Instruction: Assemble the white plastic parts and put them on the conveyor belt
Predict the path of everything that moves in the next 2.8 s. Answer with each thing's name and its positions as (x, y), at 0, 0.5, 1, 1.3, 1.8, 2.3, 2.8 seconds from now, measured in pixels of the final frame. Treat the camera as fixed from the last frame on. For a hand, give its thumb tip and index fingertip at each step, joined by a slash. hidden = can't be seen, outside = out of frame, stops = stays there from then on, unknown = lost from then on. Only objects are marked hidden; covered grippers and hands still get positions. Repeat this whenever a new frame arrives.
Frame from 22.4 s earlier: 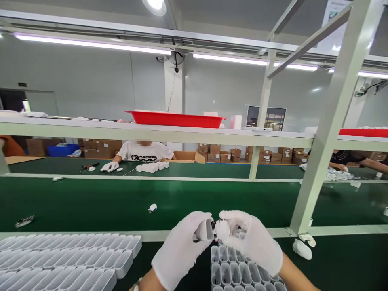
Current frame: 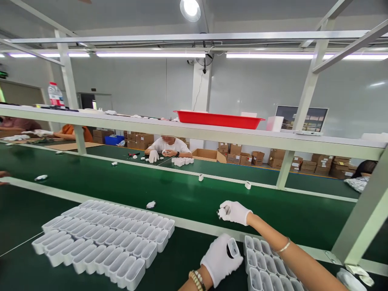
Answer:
white plastic case shell: (232, 248) (241, 252) (242, 253) stops
white plastic insert with electronics: (222, 213) (259, 251) (257, 250) (255, 253) (253, 255) (249, 252) (247, 255)
left hand: (238, 258)/(233, 251) (238, 258)/(237, 239) (239, 260)/(238, 242) (242, 262)/(240, 244) (242, 267)/(240, 247) (240, 262)/(238, 244) (237, 265)/(237, 248)
right hand: (222, 218)/(221, 210) (257, 263)/(260, 260) (257, 261)/(260, 260) (255, 259)/(252, 259) (251, 266)/(245, 255) (246, 273)/(242, 256) (247, 280)/(241, 265)

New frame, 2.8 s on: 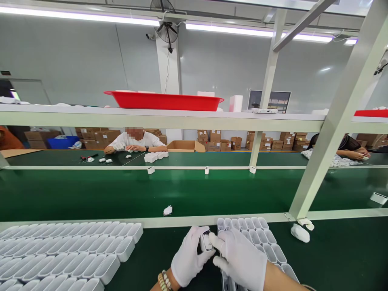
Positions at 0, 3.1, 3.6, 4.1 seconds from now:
white plastic case shell: (205, 242) (259, 206) stops
white plastic insert with electronics: (208, 241) (260, 203) stops
white plastic insert with electronics: (167, 210) hidden (211, 250) (212, 252)

